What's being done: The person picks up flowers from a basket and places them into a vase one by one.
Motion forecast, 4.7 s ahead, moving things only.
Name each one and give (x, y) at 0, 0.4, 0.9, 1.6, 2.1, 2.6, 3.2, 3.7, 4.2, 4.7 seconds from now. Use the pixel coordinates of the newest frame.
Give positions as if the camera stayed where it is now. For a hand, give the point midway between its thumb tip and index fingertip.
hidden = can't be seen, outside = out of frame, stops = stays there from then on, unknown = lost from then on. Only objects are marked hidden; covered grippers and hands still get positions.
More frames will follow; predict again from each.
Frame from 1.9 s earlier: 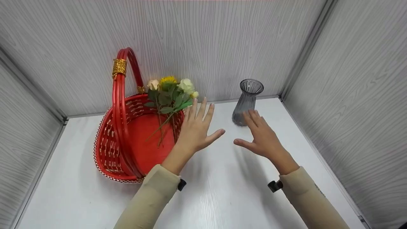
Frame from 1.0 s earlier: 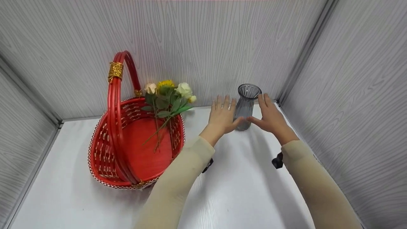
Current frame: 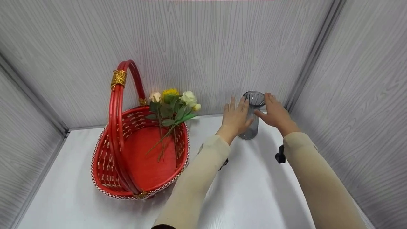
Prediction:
gray glass vase: (251, 116) (251, 115) (244, 118) (239, 120) (235, 121) (231, 123) (226, 126) (222, 128) (219, 130) (218, 130)
left hand: (247, 106) (247, 106) (241, 103) (234, 100) (230, 101) (226, 103) (220, 107) (215, 109) (212, 111) (211, 112)
right hand: (257, 99) (256, 98) (251, 100) (246, 102) (243, 103) unknown

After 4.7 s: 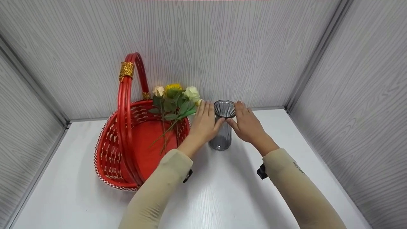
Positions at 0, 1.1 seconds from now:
left hand: (215, 108) (201, 92)

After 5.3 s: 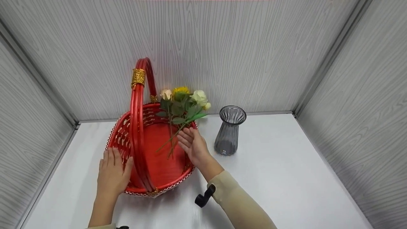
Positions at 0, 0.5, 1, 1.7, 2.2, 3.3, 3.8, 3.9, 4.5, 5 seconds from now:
pale yellow tulip: (186, 122) (186, 122) (186, 122) (186, 122) (186, 122) (188, 122) (188, 122) (187, 123) (179, 127) (181, 124)
right hand: (185, 126) (180, 127) (177, 130) (174, 132) (173, 134) (176, 129) (174, 130) (173, 130) (169, 133) (169, 132)

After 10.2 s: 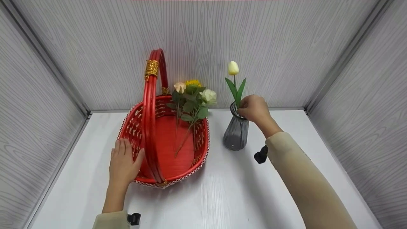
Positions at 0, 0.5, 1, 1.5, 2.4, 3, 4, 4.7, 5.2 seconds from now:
white rose: (195, 118) (195, 118) (195, 118) (195, 118) (195, 118) (195, 118) (194, 119) (187, 117) (186, 120)
right hand: (237, 107) (236, 107) (216, 108) (193, 121) (189, 120) (190, 120) (188, 118) (181, 123) (179, 122)

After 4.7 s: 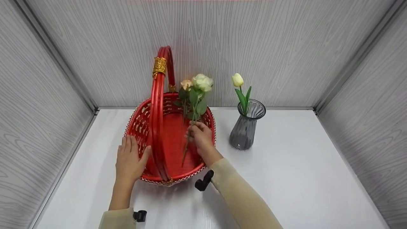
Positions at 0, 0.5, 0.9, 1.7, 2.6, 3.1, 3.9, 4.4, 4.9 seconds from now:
white rose: (194, 116) (193, 118) (197, 115) (212, 107) (243, 99) (257, 92) (280, 82) (290, 78) (290, 77)
right hand: (187, 121) (186, 120) (191, 120) (205, 113) (233, 106) (247, 99) (268, 87) (277, 82) (276, 82)

